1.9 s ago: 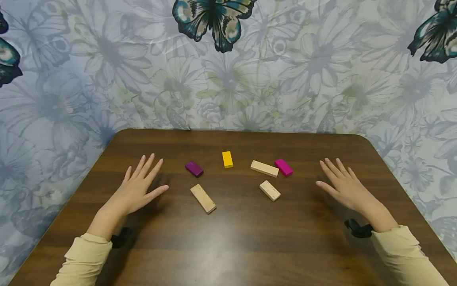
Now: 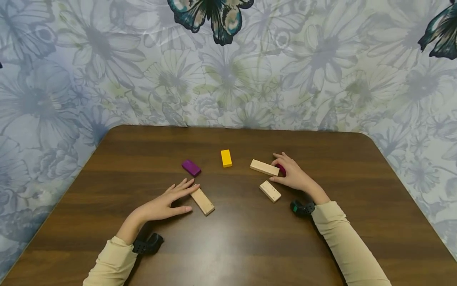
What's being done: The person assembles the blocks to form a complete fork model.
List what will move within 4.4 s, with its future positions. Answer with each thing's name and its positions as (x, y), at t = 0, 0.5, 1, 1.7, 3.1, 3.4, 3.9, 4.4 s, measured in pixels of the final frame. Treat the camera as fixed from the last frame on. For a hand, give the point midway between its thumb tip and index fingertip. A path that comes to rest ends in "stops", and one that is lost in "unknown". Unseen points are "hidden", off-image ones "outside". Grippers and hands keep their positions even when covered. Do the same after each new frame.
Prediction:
long wooden block: (264, 168) (265, 167) (267, 163) (244, 201) (240, 204) stops
long wooden block: (203, 201) (203, 201) (203, 201) (203, 201) (205, 195) (211, 187) (236, 177) (239, 182)
left hand: (189, 196) (189, 198) (189, 197) (189, 197) (190, 191) (195, 186) (220, 176) (225, 180)
right hand: (265, 173) (265, 170) (267, 157) (239, 187) (239, 213) stops

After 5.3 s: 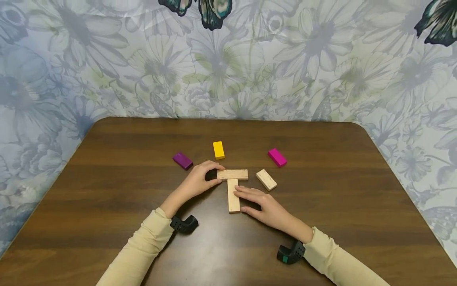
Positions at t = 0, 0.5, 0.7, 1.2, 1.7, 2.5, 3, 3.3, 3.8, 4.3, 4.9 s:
short wooden block: (266, 180) (266, 180) (266, 180) (265, 180) (268, 182) (251, 206) (238, 234) (239, 234) (237, 228) (236, 225) (236, 225)
left hand: (218, 175) (227, 183) stops
right hand: (232, 202) (261, 167) (260, 170) (256, 175) (259, 178) (244, 198) (230, 223) (230, 227) (230, 235) (228, 231) (243, 200)

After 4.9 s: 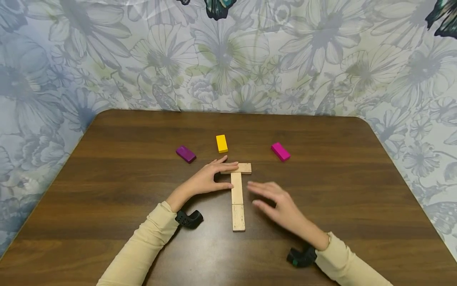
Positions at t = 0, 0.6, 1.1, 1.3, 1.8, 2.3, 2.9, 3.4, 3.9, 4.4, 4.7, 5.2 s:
pink block: (281, 152) (281, 152) (284, 148) (278, 148) (258, 149) (253, 151) (254, 154) stops
right hand: (246, 193) (270, 148) (273, 146) (270, 141) (252, 141) (248, 144) (248, 147) (247, 149) (242, 161) (235, 186) stops

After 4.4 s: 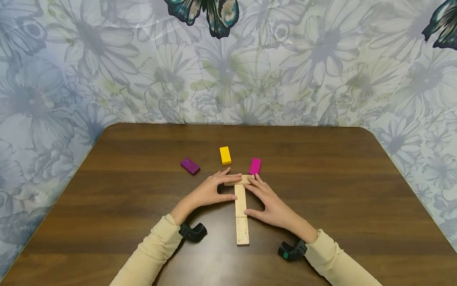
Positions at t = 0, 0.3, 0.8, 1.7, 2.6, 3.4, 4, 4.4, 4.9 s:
yellow block: (225, 155) (225, 155) (225, 155) (229, 154) (239, 164) stops
left hand: (233, 189) (233, 188) (222, 151) (224, 154) (234, 160) (233, 161) (186, 153) (184, 163) (185, 162)

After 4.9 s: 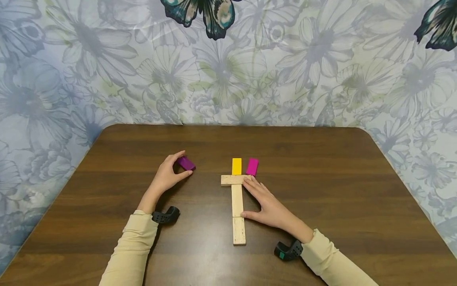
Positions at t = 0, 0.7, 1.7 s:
purple block: (186, 164) (200, 158) (221, 165)
left hand: (182, 162) (194, 157) (216, 165)

